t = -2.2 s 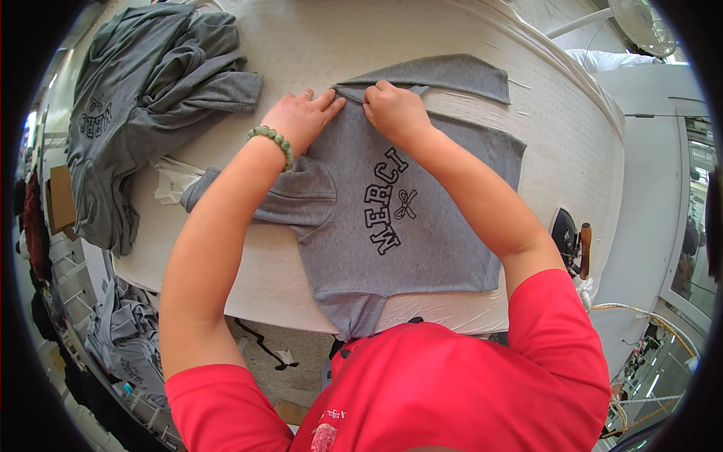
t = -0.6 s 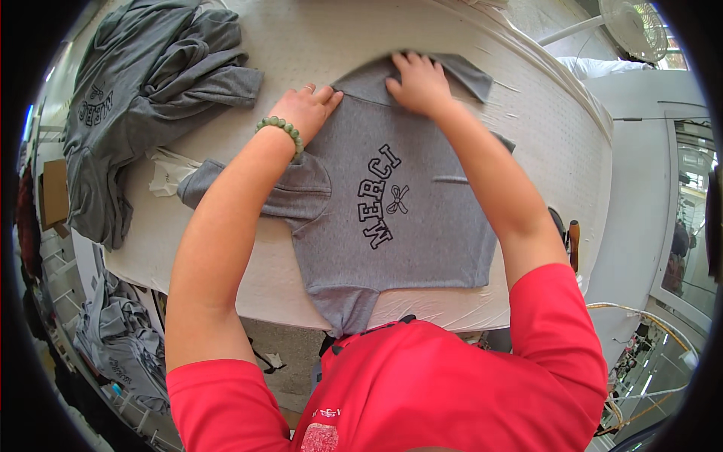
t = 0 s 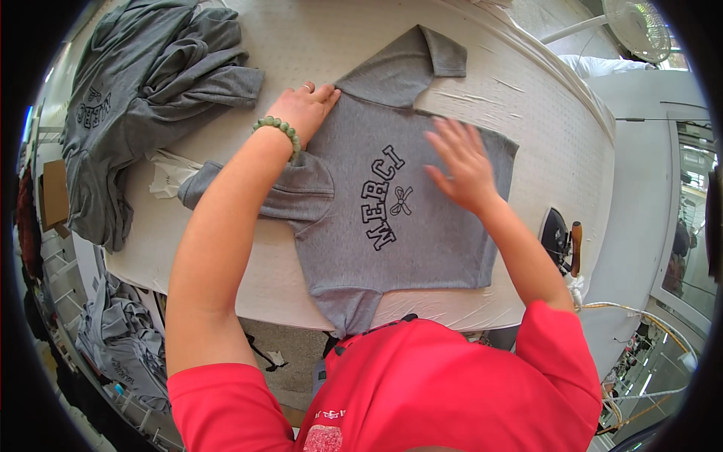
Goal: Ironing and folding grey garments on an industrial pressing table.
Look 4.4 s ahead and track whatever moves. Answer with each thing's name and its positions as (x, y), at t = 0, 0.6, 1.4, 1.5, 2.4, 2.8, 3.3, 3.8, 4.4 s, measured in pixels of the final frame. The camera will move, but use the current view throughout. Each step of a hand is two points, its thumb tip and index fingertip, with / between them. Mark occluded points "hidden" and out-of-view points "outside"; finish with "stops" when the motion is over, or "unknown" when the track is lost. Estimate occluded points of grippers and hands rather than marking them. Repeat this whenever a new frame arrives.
grey MERCI hoodie: (399, 200) (399, 200) (399, 200) (399, 200) (399, 200) (351, 243) (350, 244) (373, 204) (379, 224)
black steam iron with wooden handle: (559, 241) (554, 233) (317, 132) (313, 142) (376, 249) (362, 285) (362, 285) (362, 285) (343, 277)
left hand: (304, 125)/(335, 90) (296, 138)/(331, 93) (287, 151)/(291, 139) (282, 181)/(281, 172) (307, 263)/(293, 234) (314, 276)/(312, 281) (318, 273)/(315, 278) (318, 273)/(304, 246) (282, 279)/(261, 259)
right hand: (438, 164)/(441, 128) (560, 231)/(567, 233) (327, 108)/(352, 109) (320, 122)/(341, 112) (393, 245)/(398, 210) (336, 245)/(326, 225) (306, 215)/(310, 212) (292, 216)/(289, 212) (360, 267)/(377, 229)

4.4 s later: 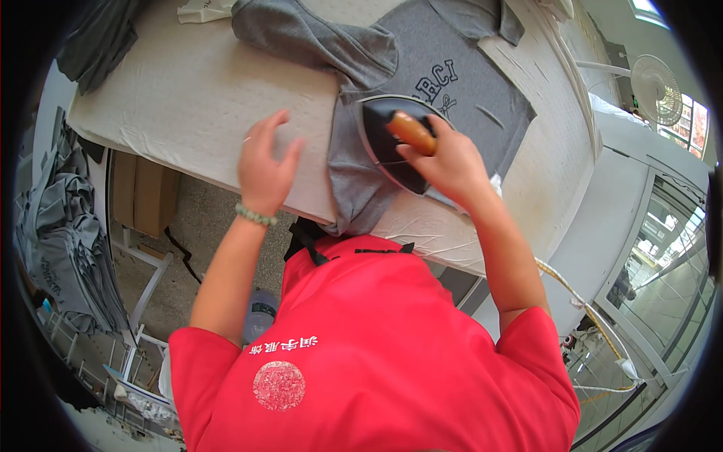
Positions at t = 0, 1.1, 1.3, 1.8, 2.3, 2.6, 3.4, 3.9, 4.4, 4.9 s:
grey MERCI hoodie: (445, 104) (445, 104) (445, 104) (461, 104) (446, 118) (450, 120) (455, 115) stops
black steam iron with wooden handle: (401, 140) (355, 151) (398, 148) (382, 140) (356, 161) (429, 192) (507, 226) (481, 208) (527, 123) (501, 68)
left hand: (300, 144)/(287, 112) (331, 225)/(326, 223) (326, 187)/(316, 185) (333, 146)/(320, 154) (335, 230)/(330, 234) (302, 219)/(300, 222) (462, 220)/(479, 194) (504, 129)/(522, 115) (491, 70)/(498, 65) (464, 27)/(467, 23)
right hand: (402, 148)/(424, 119) (369, 145)/(368, 124) (404, 133)/(411, 116) (387, 120)/(396, 107) (360, 153)/(367, 138) (434, 189)/(440, 174) (509, 226)/(516, 216) (478, 233)/(489, 210) (533, 136)/(538, 130) (502, 74)/(510, 78)

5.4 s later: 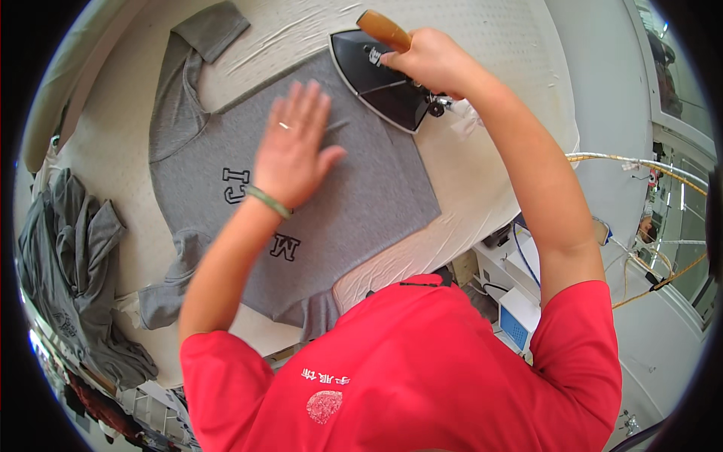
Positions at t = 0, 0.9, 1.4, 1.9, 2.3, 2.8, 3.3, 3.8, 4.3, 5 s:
grey MERCI hoodie: (296, 209) (296, 209) (288, 200) (334, 190) (298, 201) (298, 201) (298, 201) (276, 224) (258, 200) (356, 311)
black steam iron with wooden handle: (382, 79) (455, 137) (466, 141) (466, 141) (457, 138) (387, 174) (451, 71) (494, 114) (488, 113) (495, 112)
left hand: (331, 148)/(319, 96) (250, 172)/(252, 143) (380, 43)/(348, 41) (385, 81)/(374, 51) (348, 187)/(342, 146) (255, 195)/(240, 159) (283, 216)/(272, 191) (383, 227)/(380, 220) (249, 293)/(256, 300) (367, 363)/(375, 359)
right hand: (387, 66)/(408, 70) (471, 133)/(484, 121) (417, 190)/(428, 193) (438, 186)/(450, 179) (477, 140)/(488, 115) (402, 182)/(408, 150) (455, 54)/(463, 62) (503, 99)/(508, 108) (491, 90)/(495, 94) (267, 263)/(254, 260)

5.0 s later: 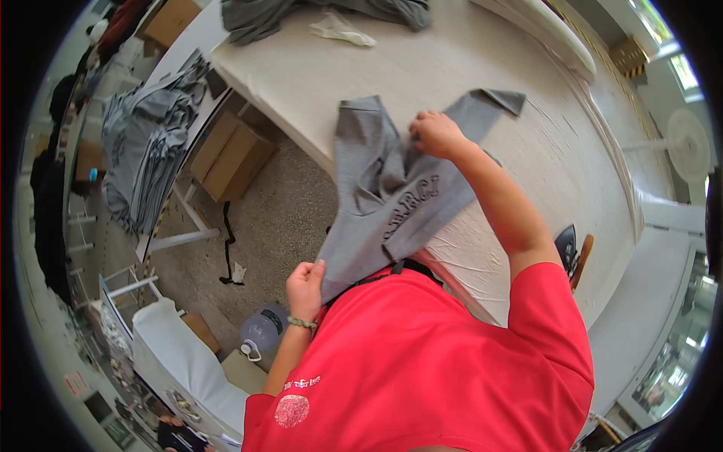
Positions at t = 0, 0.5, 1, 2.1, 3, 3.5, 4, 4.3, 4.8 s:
grey MERCI hoodie: (416, 212) (364, 200) (117, 175) (141, 128) stops
grey MERCI hoodie: (316, 11) (316, 11) (316, 11) (316, 11) (316, 11) (316, 11) (316, 11) outside outside
left hand: (319, 263)/(321, 273) (279, 246)/(281, 253) (96, 245)/(93, 249) (123, 192)/(119, 192) (163, 170)/(165, 165) (199, 146)/(201, 140) (258, 51)/(260, 37) (241, 23)/(241, 6) (287, 29)/(273, 31)
right hand: (423, 138)/(420, 129) (383, 128)/(394, 119) (133, 66)/(134, 49) (140, 132)/(140, 114) unknown

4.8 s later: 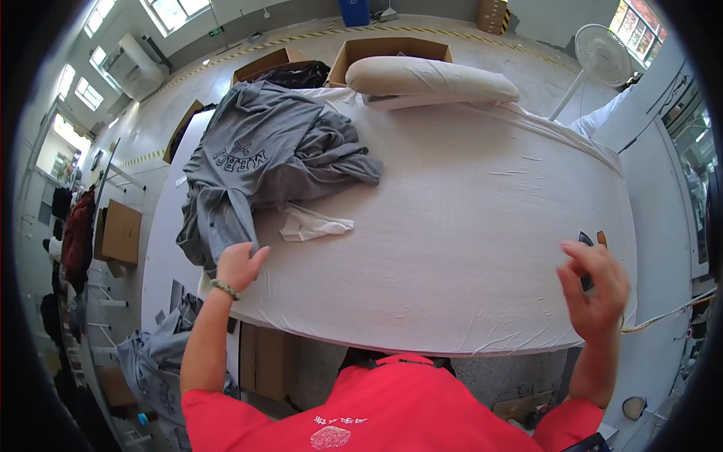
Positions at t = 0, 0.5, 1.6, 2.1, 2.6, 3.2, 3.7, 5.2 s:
grey MERCI hoodie: (258, 158) (395, 243) (450, 271) (458, 269) (411, 239) (413, 272) (444, 283) (464, 290)
left hand: (267, 251)/(254, 258) (482, 289)/(486, 277) (459, 251)/(467, 243) (477, 291)/(483, 283) (380, 210)/(390, 207) (427, 261)/(430, 256) (478, 321)/(481, 317) (512, 294)/(510, 289)
right hand: (564, 272)/(568, 256) (523, 309)/(523, 294) (604, 292)/(607, 287) (644, 281)/(652, 274) (626, 230)/(633, 223) (568, 232)/(566, 226) (557, 253)/(556, 251) (535, 306)/(533, 298)

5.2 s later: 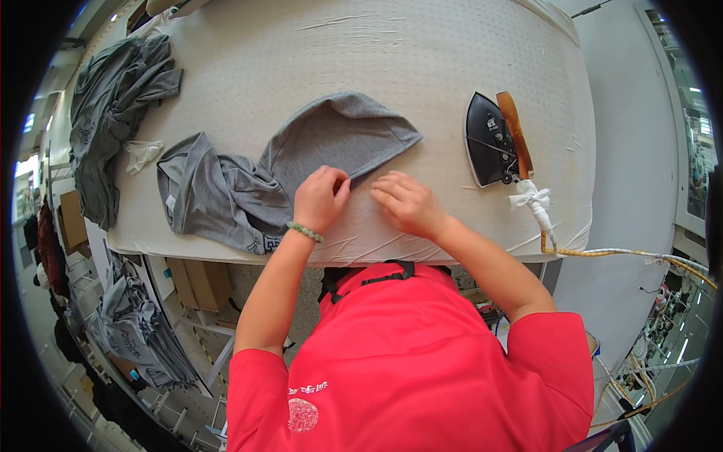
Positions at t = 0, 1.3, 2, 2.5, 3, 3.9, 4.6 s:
black steam iron with wooden handle: (491, 139) (491, 139) (440, 163) (337, 210) (399, 151) (452, 181) (359, 191)
grey MERCI hoodie: (265, 186) (266, 183) (266, 183) (266, 183) (278, 190) (269, 189) (226, 196)
left hand: (345, 183)/(343, 177) (396, 195)/(395, 152) (374, 222)/(365, 182) (259, 204)/(258, 188) (283, 145)/(275, 150) (367, 191)/(370, 168) (250, 242)/(250, 234)
right hand: (383, 202)/(374, 190) (468, 127)/(476, 106) (457, 153)/(468, 140) (351, 229)/(351, 209) (406, 143)/(423, 133) (467, 173)/(480, 167) (370, 197)/(375, 164)

